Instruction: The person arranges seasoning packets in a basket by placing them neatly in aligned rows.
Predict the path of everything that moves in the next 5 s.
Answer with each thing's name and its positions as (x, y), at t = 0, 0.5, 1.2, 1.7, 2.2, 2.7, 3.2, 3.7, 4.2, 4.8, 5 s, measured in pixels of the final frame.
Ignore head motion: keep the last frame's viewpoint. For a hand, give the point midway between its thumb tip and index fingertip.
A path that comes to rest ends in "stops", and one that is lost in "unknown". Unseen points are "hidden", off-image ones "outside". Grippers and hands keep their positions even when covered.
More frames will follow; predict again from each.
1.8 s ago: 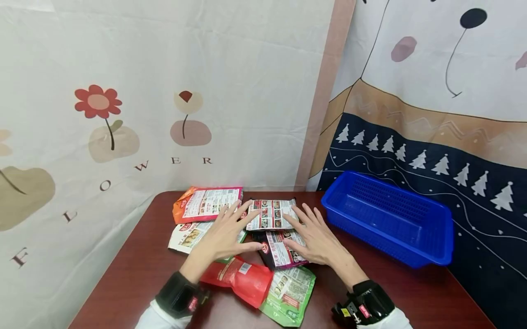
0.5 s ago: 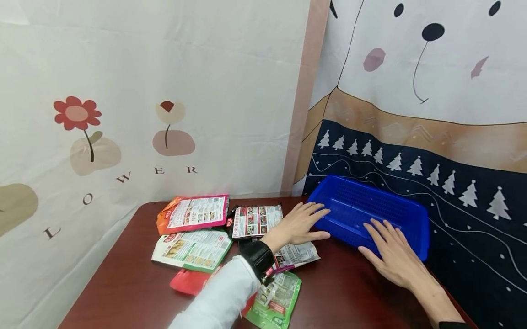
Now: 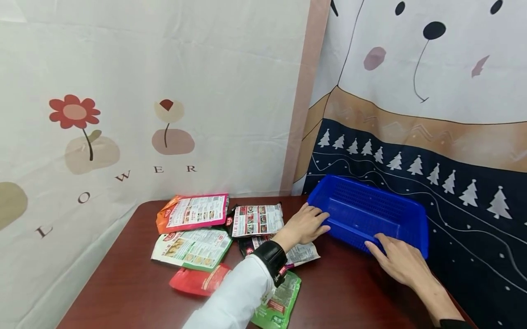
blue plastic basket: (368, 217) (360, 218) (339, 218) (322, 222) (311, 223) stops
orange and pink seasoning packet: (194, 212) (194, 212) (194, 212) (194, 212) (194, 212) (194, 212) (194, 212) (194, 212) (194, 212) (177, 212) (179, 212)
left hand: (332, 222) (324, 231) (313, 244) (300, 253) (289, 257) (290, 253) (286, 251) (225, 222) (171, 199) (150, 207) (147, 214)
right hand: (373, 243) (373, 248) (362, 243) (348, 246) (339, 248) (337, 249) (336, 251) stops

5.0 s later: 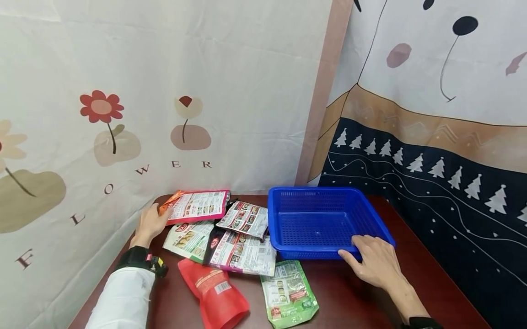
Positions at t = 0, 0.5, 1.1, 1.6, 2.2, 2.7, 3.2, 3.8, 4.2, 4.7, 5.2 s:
orange and pink seasoning packet: (196, 207) (196, 205) (196, 205) (197, 204) (197, 204) (196, 205) (196, 205) (194, 202) (196, 196) (210, 191) (235, 198)
left hand: (163, 207) (166, 215) (170, 215) (170, 215) (170, 213) (190, 214) (199, 211) (195, 206) (192, 195) (204, 189) (227, 192)

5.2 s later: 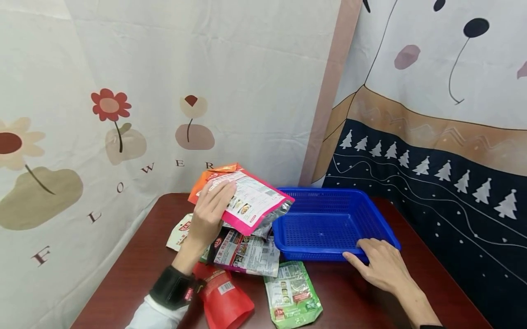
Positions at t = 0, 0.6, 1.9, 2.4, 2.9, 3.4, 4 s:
orange and pink seasoning packet: (240, 198) (260, 207) (273, 181) (274, 170) (269, 171) stops
left hand: (232, 193) (252, 198) (231, 186) (267, 202) (269, 205) (266, 205) (260, 203)
right hand: (354, 254) (325, 211) (305, 188) (303, 190) (299, 194) stops

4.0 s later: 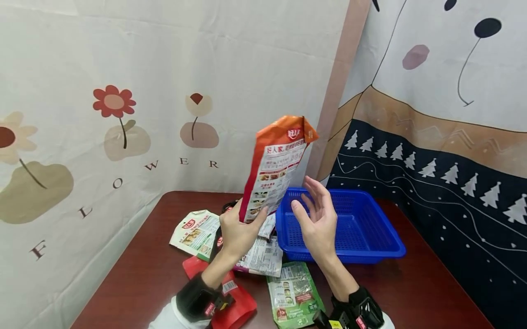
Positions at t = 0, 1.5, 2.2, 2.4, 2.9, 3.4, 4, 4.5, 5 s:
orange and pink seasoning packet: (275, 168) (312, 183) (345, 180) (354, 183) (374, 187) (380, 190) (383, 197) (382, 205) (377, 211)
left hand: (265, 203) (279, 209) (287, 217) (293, 216) (299, 238) (303, 254) stops
right hand: (304, 192) (337, 184) (371, 183) (379, 185) (400, 189) (402, 190) (402, 198) (400, 204) (394, 208)

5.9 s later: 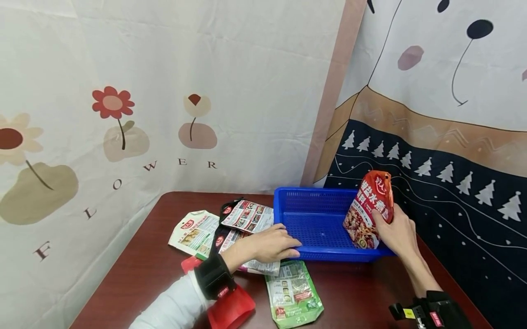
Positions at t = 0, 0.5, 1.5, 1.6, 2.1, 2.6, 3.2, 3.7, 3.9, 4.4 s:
purple and black seasoning packet: (249, 259) (249, 259) (249, 259) (249, 259) (249, 259) (249, 259) (249, 259) (249, 259) (248, 249) (241, 246)
left hand: (303, 254) (302, 254) (269, 233) (261, 229) (230, 217) (221, 229) (220, 235) (217, 242) (218, 242) (216, 224)
right hand: (383, 207) (400, 189) (309, 234) (302, 239) (299, 255) stops

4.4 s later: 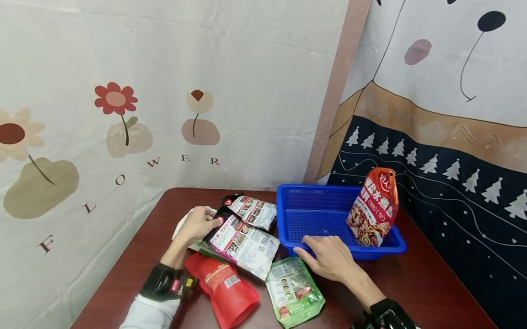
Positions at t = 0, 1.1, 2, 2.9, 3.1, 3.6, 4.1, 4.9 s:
purple and black seasoning packet: (242, 243) (236, 215) (247, 221) (252, 222) (259, 216) (290, 188) (293, 187) (282, 178)
left hand: (219, 220) (232, 190) (245, 193) (244, 194) (241, 183) (276, 203) (287, 215) (269, 196)
right hand: (302, 254) (303, 254) (296, 237) (265, 227) (271, 221) (301, 197) stops

